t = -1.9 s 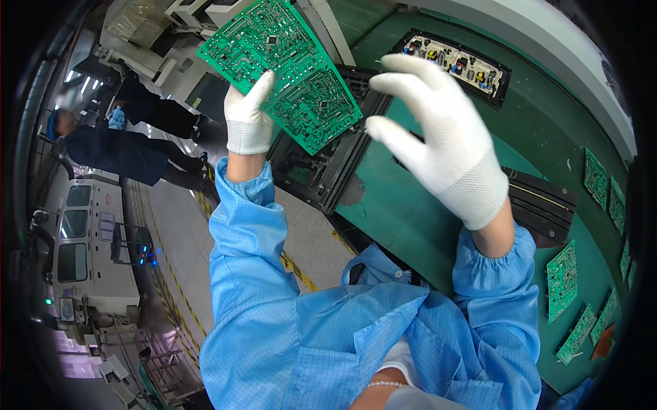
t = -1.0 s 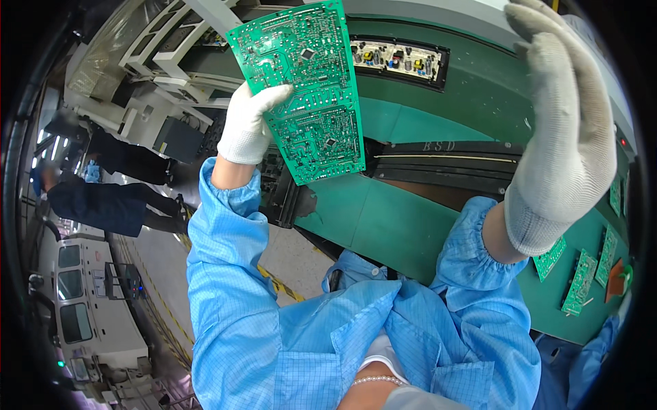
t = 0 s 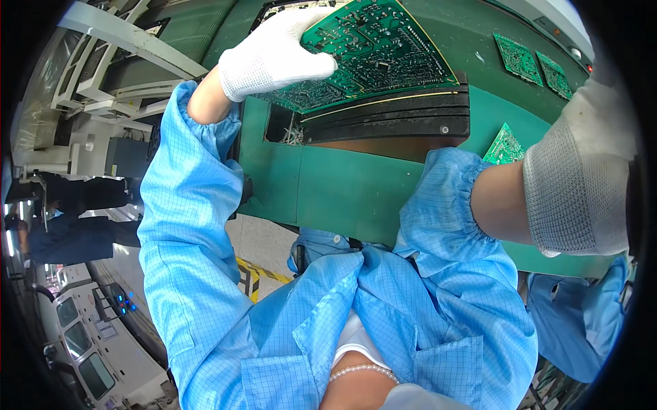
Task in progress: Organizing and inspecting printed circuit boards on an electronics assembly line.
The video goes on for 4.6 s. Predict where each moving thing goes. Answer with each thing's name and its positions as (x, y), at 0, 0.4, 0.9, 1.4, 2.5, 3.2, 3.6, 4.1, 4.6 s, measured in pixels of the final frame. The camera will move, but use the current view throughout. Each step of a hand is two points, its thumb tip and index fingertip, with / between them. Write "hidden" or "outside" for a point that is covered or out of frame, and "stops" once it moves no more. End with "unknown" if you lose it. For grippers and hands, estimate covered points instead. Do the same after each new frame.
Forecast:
green circuit board (first panel, half one): (390, 49) (402, 58) (250, 66) (271, 149) (384, 167) (475, 24) (474, 56) (473, 64) (473, 64)
green circuit board (first panel, half two): (306, 90) (318, 100) (229, 110) (181, 123) (294, 176) (268, 61) (319, 55) (412, 31) (441, 33)
black PCB carrier tray: (293, 12) (293, 12) (293, 12) (293, 12) (293, 12) (293, 12) (293, 12) (293, 12) (339, 23)
green circuit board (second panel, half one): (354, 26) (354, 26) (354, 26) (354, 26) (354, 26) (354, 26) (354, 26) (354, 26) (369, 21)
green circuit board (second panel, half two): (282, 12) (282, 12) (282, 12) (282, 12) (282, 12) (282, 12) (282, 12) (282, 12) (315, 21)
left hand: (330, 63)/(347, 33) (348, 71)/(362, 33) (254, 123)/(239, 105) (183, 117)/(191, 103) (299, 226)/(257, 168) (245, 56)/(253, 54) (286, 49)/(301, 45) (309, 13)/(327, 34) (305, 27)/(311, 32)

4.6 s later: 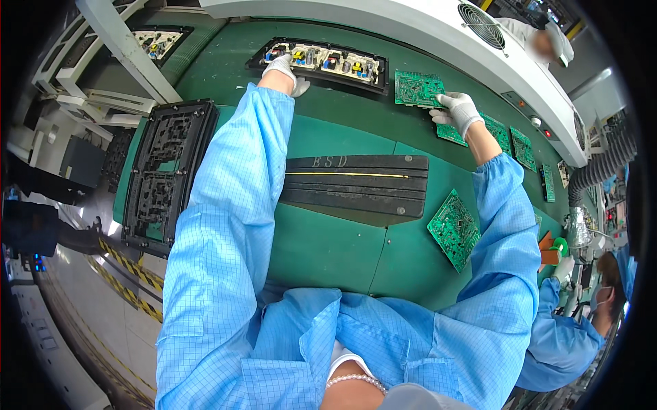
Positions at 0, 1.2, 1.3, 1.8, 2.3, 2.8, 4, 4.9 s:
green circuit board (first panel, half two): (419, 89) (397, 95) stops
black PCB carrier tray: (320, 64) (153, 166) (149, 169) (154, 176) (166, 171) stops
green circuit board (second panel, half one): (351, 67) (168, 133) (162, 137) (154, 142) (165, 135) stops
green circuit board (second panel, half two): (296, 56) (124, 197) (121, 200) (140, 209) (153, 200) stops
left hand: (285, 61)/(290, 67) (124, 211)/(126, 195) (123, 212)/(124, 199) (148, 199)/(153, 189) (162, 191)/(177, 179) (120, 254)/(123, 247) (109, 241)/(105, 233) (133, 162)/(125, 149)
right hand: (435, 94)/(438, 96) outside outside outside outside (200, 381)/(184, 337) (177, 257)/(154, 238) (182, 244)/(165, 226)

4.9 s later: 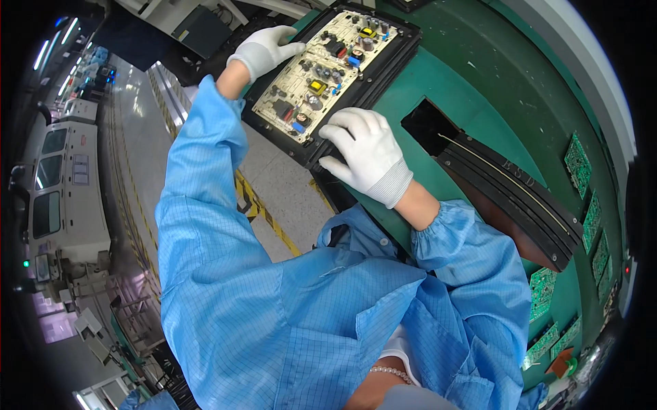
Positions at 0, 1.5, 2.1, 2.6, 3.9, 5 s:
green circuit board (second panel, half one): (352, 43) (352, 43) (352, 43) (352, 43) (360, 39) outside
green circuit board (second panel, half two): (302, 99) (302, 99) (302, 99) (302, 99) (305, 101) (280, 108)
left hand: (300, 47)/(290, 31) (397, 50)/(385, 23) (372, 3)/outside (362, 11)/(369, 8) (368, 49)/(350, 37) (208, 12)/outside
right hand: (330, 162)/(326, 134) (330, 156)/(325, 131) (330, 157)/(325, 131) (330, 155)/(325, 130) (329, 152)/(324, 128) (352, 88)/(359, 62)

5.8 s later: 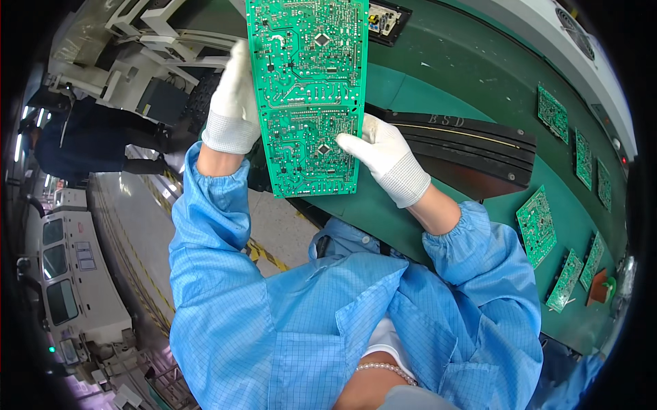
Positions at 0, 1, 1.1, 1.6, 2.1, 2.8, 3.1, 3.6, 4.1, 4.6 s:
green circuit board (second panel, half one): (308, 51) (346, 67) (348, 68) (349, 65) (350, 66) (351, 68) (351, 67) stops
green circuit board (second panel, half two): (311, 151) (334, 162) (336, 162) (333, 160) stops
left hand: (242, 47)/(277, 39) (332, 96)/(335, 74) (334, 97)/(338, 76) (333, 96)/(335, 76) (332, 93)/(337, 78) (328, 93)/(334, 76) (326, 93)/(334, 76) (326, 93)/(335, 72) (328, 104)/(340, 77) (323, 112)/(335, 80)
right hand: (337, 141)/(329, 126) (354, 162)/(348, 140) (354, 163)/(349, 138) (354, 165)/(351, 141) (354, 166)/(349, 144) unknown

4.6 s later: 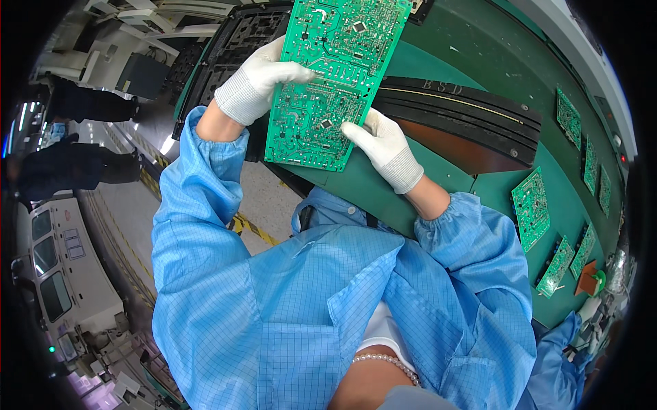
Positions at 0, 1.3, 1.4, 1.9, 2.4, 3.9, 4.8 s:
green circuit board (second panel, half one): (346, 29) (505, 84) (505, 83) (516, 89) (500, 91) (513, 74) (430, 99)
green circuit board (second panel, half two): (315, 125) (406, 74) (406, 73) (418, 68) (413, 70) (359, 12) (368, 90)
left hand: (309, 75)/(323, 44) (398, 63)/(436, 31) (401, 62)/(438, 31) (413, 66)/(451, 37) (404, 74)/(433, 46) (368, 119)/(368, 97) (299, 130)/(288, 109)
right hand: (344, 128)/(336, 111) (359, 152)/(350, 153) (359, 152)/(350, 153) (359, 152)/(349, 152) (358, 153)/(350, 152) (509, 16)/outside (447, 129)/(441, 98)

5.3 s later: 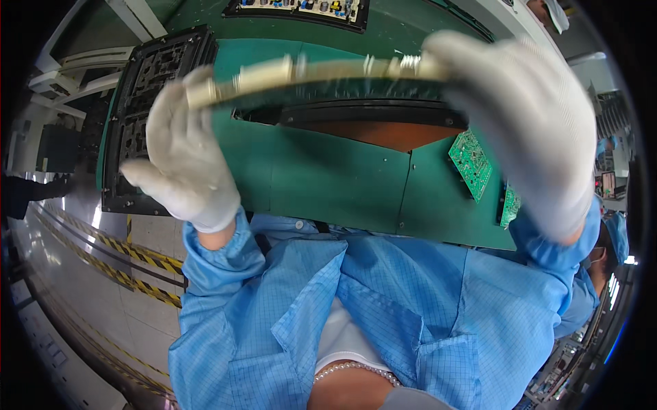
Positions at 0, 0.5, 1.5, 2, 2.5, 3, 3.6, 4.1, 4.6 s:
green circuit board (second panel, half one): (400, 77) (470, 25) (460, 57) (458, 63) stops
green circuit board (second panel, half two): (262, 87) (333, 7) (308, 28) (404, 33) stops
black carrier tray with populated circuit panel: (298, 7) (298, 7) (298, 7) (298, 7) (298, 7) (298, 7) outside outside outside
left hand: (126, 163)/(173, 80) (332, 6)/outside (292, 25)/(292, 19) (258, 22)/(279, 28) (259, 25)/(277, 31) (245, 18)/(264, 28) outside outside outside
right hand: (460, 90)/(431, 42) (464, 4)/outside (384, 11)/(379, 7) (430, 11)/(421, 13) (424, 12)/(429, 12) (431, 111)/(436, 84) (312, 183)/(321, 176) (302, 184)/(310, 181) (304, 183)/(311, 177)

